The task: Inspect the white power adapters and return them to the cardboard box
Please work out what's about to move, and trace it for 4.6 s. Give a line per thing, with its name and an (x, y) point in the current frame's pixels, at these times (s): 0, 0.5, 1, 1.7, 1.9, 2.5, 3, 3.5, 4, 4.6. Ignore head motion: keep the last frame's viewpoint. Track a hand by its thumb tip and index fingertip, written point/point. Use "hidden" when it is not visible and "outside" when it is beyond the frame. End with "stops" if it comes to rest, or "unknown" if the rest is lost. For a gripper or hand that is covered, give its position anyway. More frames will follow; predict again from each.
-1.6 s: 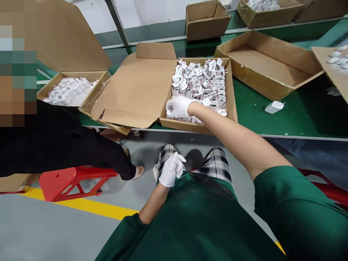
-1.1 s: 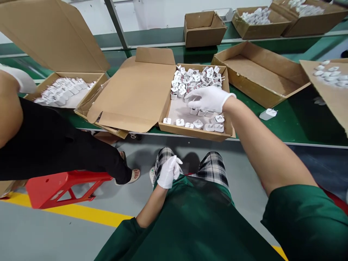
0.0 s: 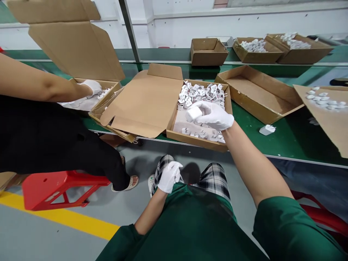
white power adapter: (194, 113) (176, 127) stops
white power adapter: hidden hidden (209, 120) (213, 157) (211, 161) (210, 168) (216, 168) (209, 168) (208, 173) (206, 173)
left hand: (181, 164)/(182, 169) (181, 165)/(182, 167) (185, 164)/(185, 166) (203, 148)/(213, 157) (203, 156)/(209, 153) (202, 165)/(208, 160) (227, 177)/(212, 150) (213, 168)/(209, 153) (207, 162)/(208, 172) (202, 161)/(203, 175)
right hand: (190, 120)/(185, 119) (183, 124)/(183, 121) (206, 123)/(209, 121) (214, 163)/(206, 150) (216, 167)/(211, 154) (214, 166)/(213, 168) (224, 165)/(219, 168) (218, 167)/(216, 169) (210, 176)/(208, 173) (209, 172)/(206, 179)

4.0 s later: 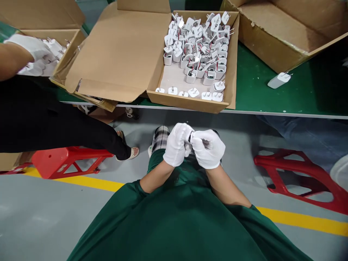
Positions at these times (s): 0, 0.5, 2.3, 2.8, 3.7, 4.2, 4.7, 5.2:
white power adapter: (190, 136) (188, 137) (186, 135) (182, 138) (186, 136) (189, 138) (202, 160) (195, 139)
right hand: (192, 139)/(190, 137) (191, 136)/(189, 144) (193, 136)/(185, 130) (179, 140)/(181, 128) (184, 139)/(182, 127) (187, 141)/(183, 129) (197, 159)/(189, 152) (201, 139)/(190, 128)

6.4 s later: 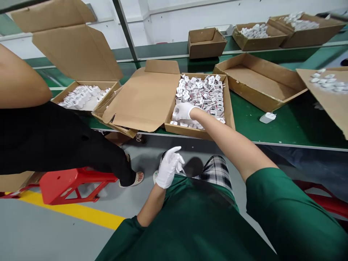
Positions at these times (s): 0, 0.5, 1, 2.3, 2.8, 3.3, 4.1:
white power adapter: (220, 120) (220, 118) (219, 117) (209, 159) stops
left hand: (179, 153)/(180, 147) (179, 151)/(181, 148) (192, 151)/(191, 148) (204, 154)/(207, 153) (203, 152)/(207, 157) unknown
right hand: (174, 119)/(176, 116) (215, 119)/(215, 116) (219, 123)/(219, 115) (215, 161)/(213, 160) (212, 156)/(210, 158) stops

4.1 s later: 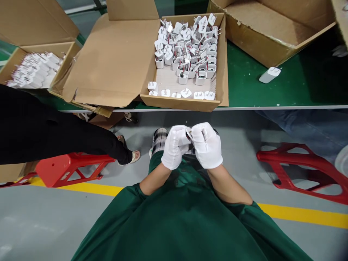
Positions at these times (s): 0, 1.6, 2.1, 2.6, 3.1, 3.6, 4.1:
white power adapter: (188, 136) (177, 137) (183, 133) (178, 133) (177, 135) (177, 135) (179, 137)
left hand: (176, 130)/(187, 131) (167, 123)/(181, 139) (174, 129)/(186, 129) unknown
right hand: (193, 128)/(191, 135) (180, 147)/(179, 129) (178, 139)/(180, 122) (184, 132)/(177, 126) (180, 134)/(174, 127) (180, 137)/(174, 128) (182, 141)/(174, 133)

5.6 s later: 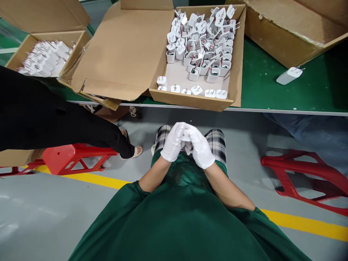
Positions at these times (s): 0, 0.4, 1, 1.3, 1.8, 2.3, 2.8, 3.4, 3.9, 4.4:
white power adapter: (185, 134) (185, 134) (185, 134) (186, 134) (187, 135) (186, 137) (193, 137) (194, 135) (190, 134) (187, 136)
left hand: (186, 122)/(187, 133) (182, 124)/(187, 133) (186, 130)/(189, 130) (183, 129)/(187, 132) (184, 127)/(187, 133) (184, 127)/(186, 133) (192, 144)/(194, 131) (193, 142)/(191, 128) (190, 141)/(189, 128) (193, 142)/(187, 128)
right hand: (189, 131)/(180, 125) (189, 131)/(180, 120) (187, 132)/(181, 121) (187, 134)/(182, 124) (190, 130)/(180, 126) (180, 144)/(181, 127) (187, 145)/(187, 128) (194, 140)/(189, 125) (189, 140)/(188, 125) (195, 132)/(195, 129)

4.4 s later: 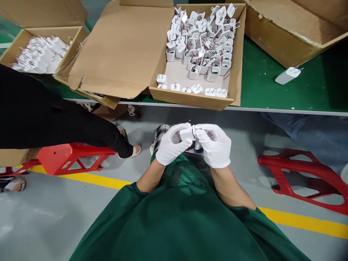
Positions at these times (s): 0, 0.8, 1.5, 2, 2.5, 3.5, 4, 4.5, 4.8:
left hand: (193, 141)/(187, 127) (187, 128)/(192, 127) (184, 124)/(194, 138) (187, 130)/(192, 128) (185, 135)/(191, 129) (193, 131)/(191, 135) (187, 132)/(187, 125) (185, 134)/(190, 121) (190, 135)/(195, 123)
right hand: (196, 131)/(196, 128) (200, 129)/(198, 127) (196, 142)/(192, 137) (198, 133)/(199, 140) (196, 130)/(196, 138) (190, 132)/(190, 138) (187, 138)/(189, 131) (191, 138)/(188, 127) (195, 141)/(192, 128)

